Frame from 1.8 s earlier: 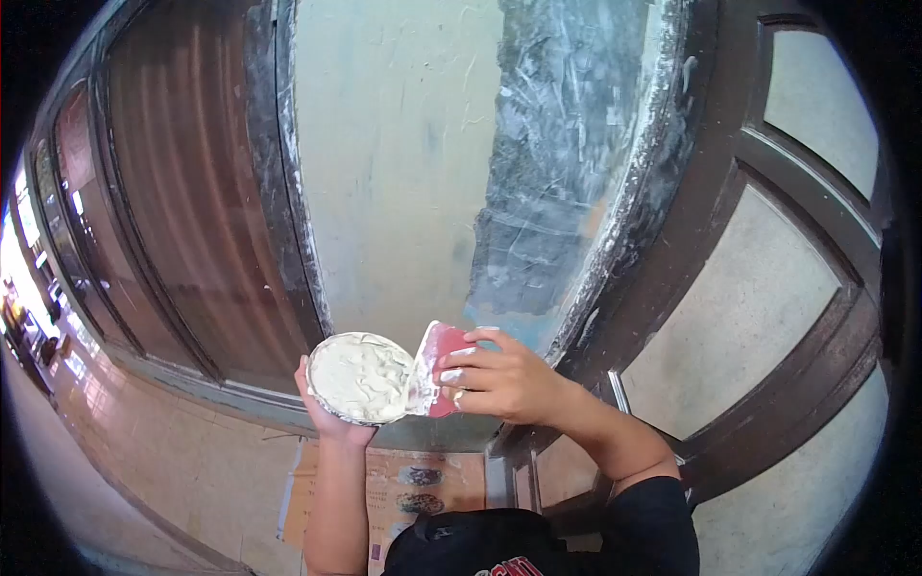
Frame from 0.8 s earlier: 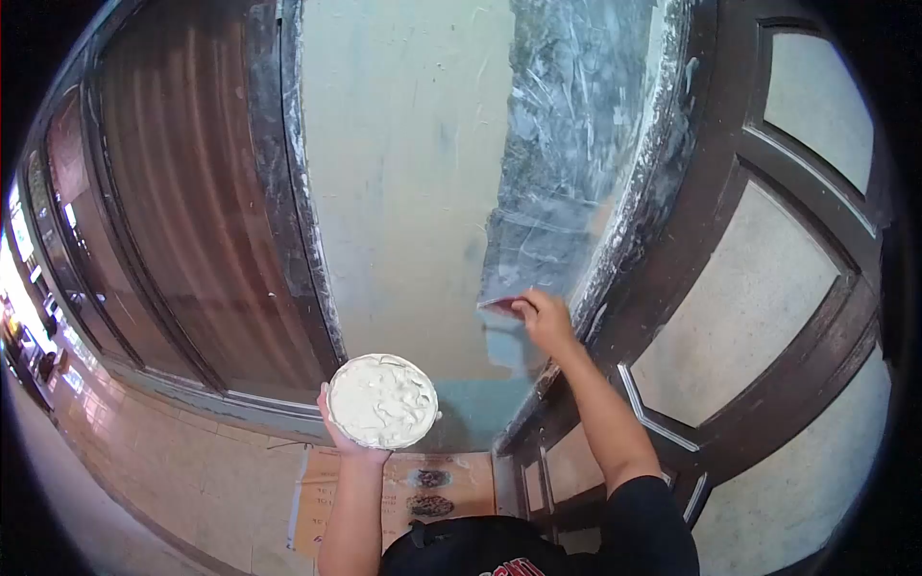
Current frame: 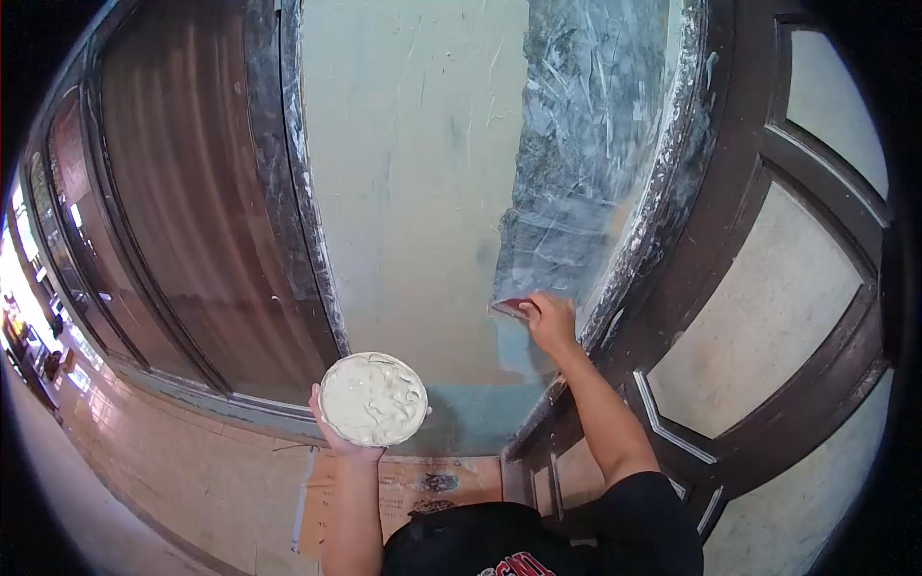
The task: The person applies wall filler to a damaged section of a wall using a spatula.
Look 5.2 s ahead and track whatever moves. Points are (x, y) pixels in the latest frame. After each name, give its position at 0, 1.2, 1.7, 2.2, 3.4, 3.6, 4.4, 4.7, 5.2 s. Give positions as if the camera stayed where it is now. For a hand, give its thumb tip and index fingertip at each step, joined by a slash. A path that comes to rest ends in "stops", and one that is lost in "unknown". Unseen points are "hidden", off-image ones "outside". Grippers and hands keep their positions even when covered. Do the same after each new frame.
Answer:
round tub of white wall filler: (373, 399) (371, 408) (374, 411) (384, 417) (388, 395) (383, 393) (379, 420) (396, 420) (411, 436)
red plastic spatula: (513, 307) (510, 293) (523, 257) (517, 253) (477, 331) (471, 331) (485, 300) (472, 317) (465, 328)
left hand: (310, 387)/(358, 359) (310, 396)/(355, 370) (313, 400)/(361, 371) (324, 406)/(366, 380) (316, 374)/(370, 347) (307, 371)/(364, 341) (286, 393)/(356, 354) (301, 387)/(375, 351) (317, 389)/(388, 363)
right hand: (524, 305)/(528, 304) (521, 295)/(522, 293) (537, 255)/(538, 255) (530, 255)/(531, 255) (494, 372)/(476, 371) (487, 392)/(473, 388) (508, 366)/(495, 356) (495, 395)/(476, 380) (503, 400)/(475, 383)

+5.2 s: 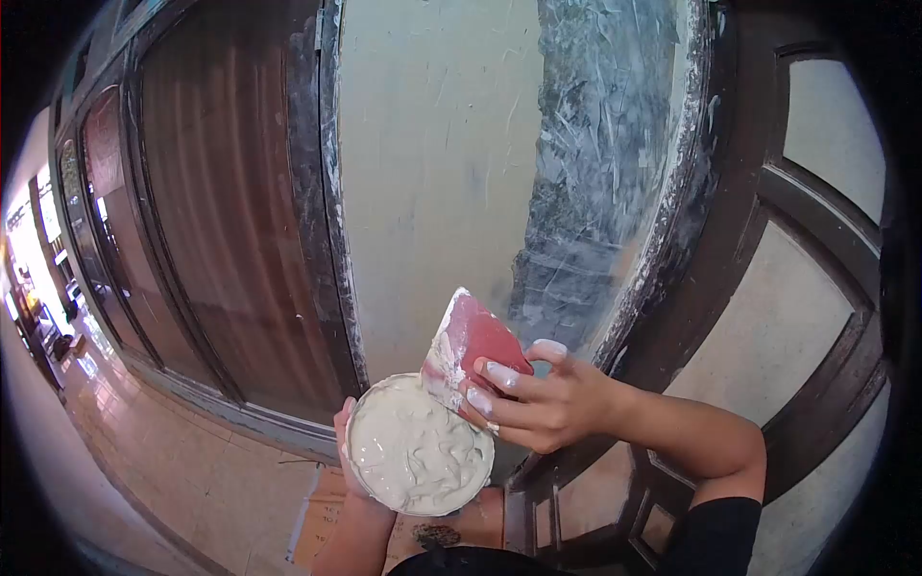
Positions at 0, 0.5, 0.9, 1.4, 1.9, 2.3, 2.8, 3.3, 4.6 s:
round tub of white wall filler: (418, 445) (440, 449) (452, 449) (419, 434) (394, 421) (389, 418) (399, 437) (410, 455) (408, 462)
red plastic spatula: (471, 353) (477, 355) (471, 357) (544, 250) (532, 301) (528, 288) (532, 268) (535, 276) (526, 307)
left hand: (338, 398)/(403, 380) (368, 404)/(421, 383) (386, 398)/(441, 374) unknown
right hand: (500, 417)/(477, 400) (498, 415)/(475, 407) (495, 405)/(473, 396) (559, 249)/(559, 236) (527, 298)/(543, 286) (521, 289)/(537, 281) (524, 269)/(539, 262) (534, 270)/(549, 262) (518, 309)/(532, 299)

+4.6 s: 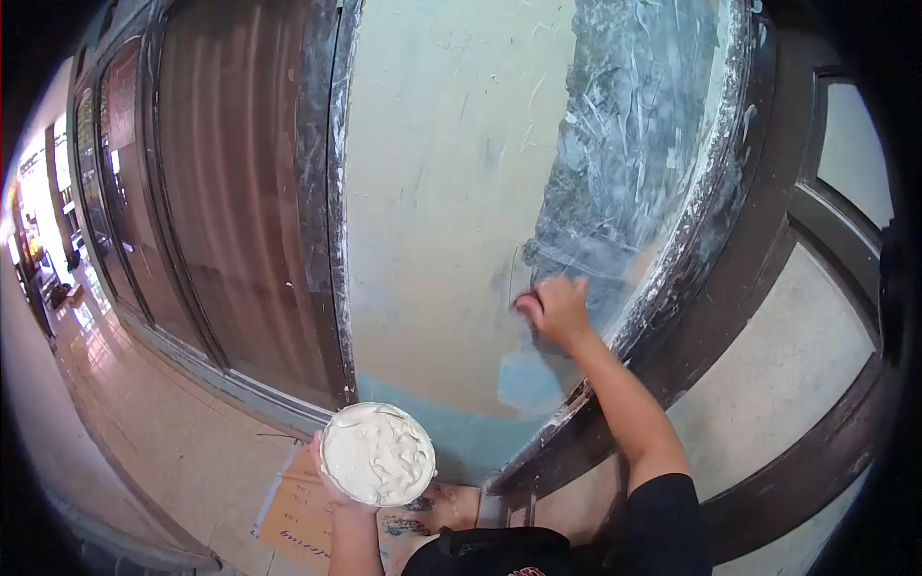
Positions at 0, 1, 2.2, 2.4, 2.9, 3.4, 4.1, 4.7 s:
round tub of white wall filler: (377, 454) (385, 458) (380, 391) (375, 392) (361, 392) (346, 398) (375, 422) (418, 422)
red plastic spatula: (529, 302) (508, 364) (484, 335) (474, 340) (453, 327) (422, 308) (415, 324) (459, 336)
left hand: (314, 434)/(357, 410) (321, 434)/(369, 413) (308, 347)/(374, 332) (304, 343)/(371, 330) (288, 343)/(360, 329) (273, 350)/(337, 331) (310, 362)/(375, 348) (358, 358)/(418, 344)
right hand: (520, 304)/(536, 295) (499, 345)/(513, 339) (494, 396)/(471, 384) (487, 416)/(475, 398) (472, 411)/(475, 395) (445, 390)/(414, 370) (429, 393)/(395, 382) (482, 389)/(449, 373)

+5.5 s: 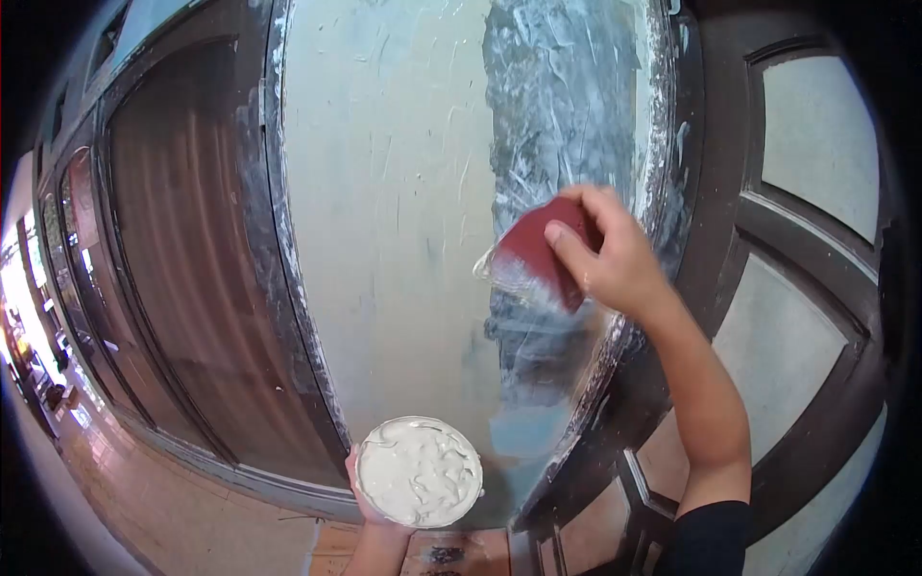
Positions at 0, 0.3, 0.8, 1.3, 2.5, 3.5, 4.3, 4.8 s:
round tub of white wall filler: (419, 472) (399, 461) (361, 436) (371, 403) hidden (336, 407) (333, 421) (336, 408)
red plastic spatula: (536, 256) (562, 132) (544, 63) (522, 46) (521, 47) (519, 48) (522, 48) (524, 42)
left hand: (348, 446)/(406, 423) (322, 440)/(379, 411) (286, 421)/(342, 388) (301, 399)/(341, 363) unknown
right hand: (553, 231)/(557, 210) (545, 100)/(567, 88) (522, 38)/(562, 22) (502, 27)/(536, 10) stops

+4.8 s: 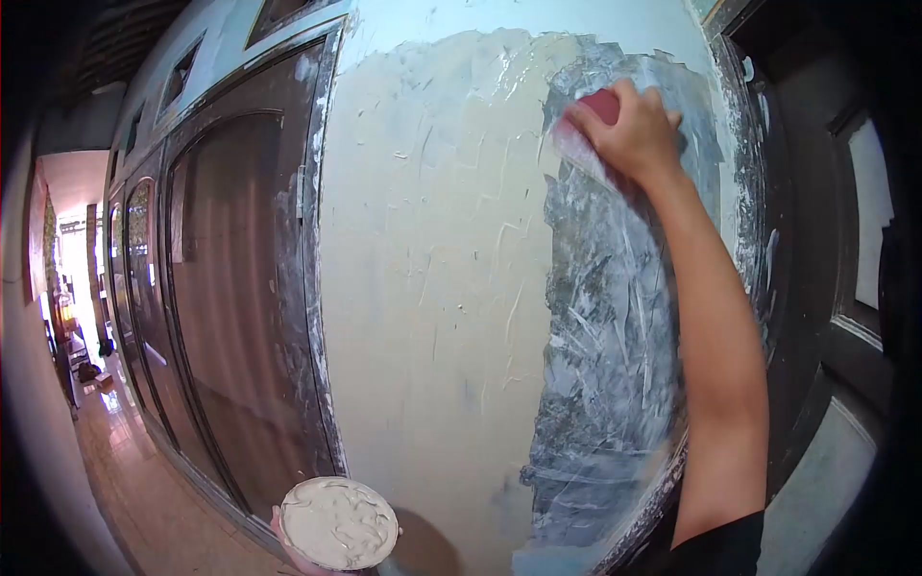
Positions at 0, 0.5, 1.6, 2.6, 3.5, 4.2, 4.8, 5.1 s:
round tub of white wall filler: (339, 523) (348, 512) (351, 503) (342, 506) (342, 515) (348, 520) (348, 497) (342, 510)
red plastic spatula: (589, 135) (600, 115) (580, 138) (611, 101) (611, 98) (613, 135) (504, 319) (448, 492)
left hand: (268, 512)/(310, 486) (278, 498)/(320, 478) (282, 489)/(323, 468) (274, 492)/(316, 474) (280, 516)/(313, 489) (282, 509)/(328, 485) (275, 470)/(337, 447) (270, 470)/(334, 451)
right hand: (564, 122)/(601, 100) (583, 88)/(622, 79) (555, 123)/(591, 97) (594, 70)/(634, 76) (595, 65)/(636, 71) (593, 105)/(633, 102) (554, 319)/(542, 302) (475, 534)/(458, 520)

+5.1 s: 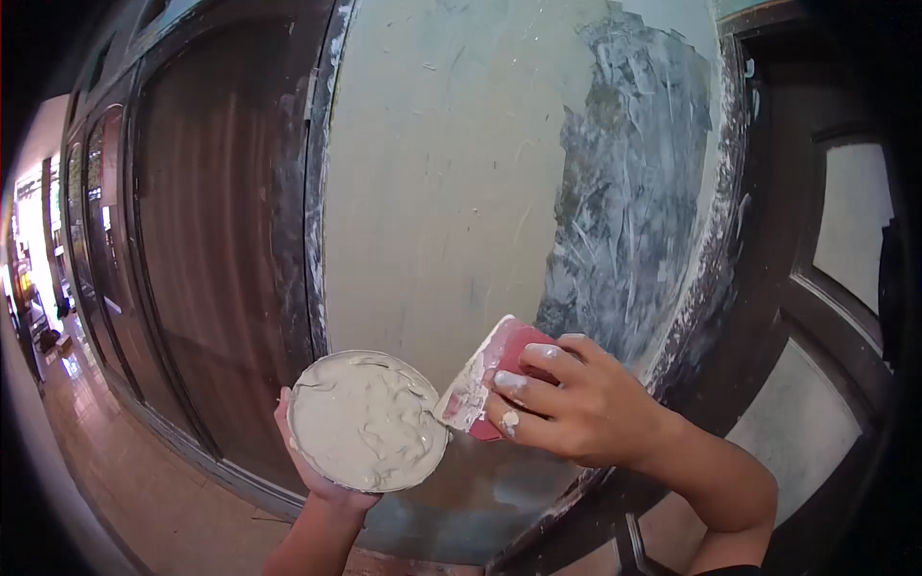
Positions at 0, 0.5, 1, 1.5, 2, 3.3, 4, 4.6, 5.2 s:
round tub of white wall filler: (367, 420) (377, 445) (377, 453) (415, 471) (366, 444) (353, 437) (350, 444) (330, 450) (395, 437)
red plastic spatula: (494, 377) (492, 445) (493, 470) (572, 345) (622, 156) (599, 119) (601, 113) (605, 135) (523, 416)
left hand: (284, 387)/(356, 355) (296, 396)/(378, 374) (300, 406)/(377, 386) (332, 422)/(414, 406) (278, 415)/(345, 383) (270, 427)/(322, 383) (266, 433)/(319, 389) (250, 430)/(305, 394) (315, 391)/(393, 372)
right hand: (522, 419)/(507, 405) (514, 503)/(498, 494) (522, 518)/(494, 505) (622, 362)/(604, 350) (612, 135)/(644, 128) (597, 95)/(627, 91) (591, 90)/(623, 83) (617, 144)/(632, 126) (527, 477)/(509, 471)

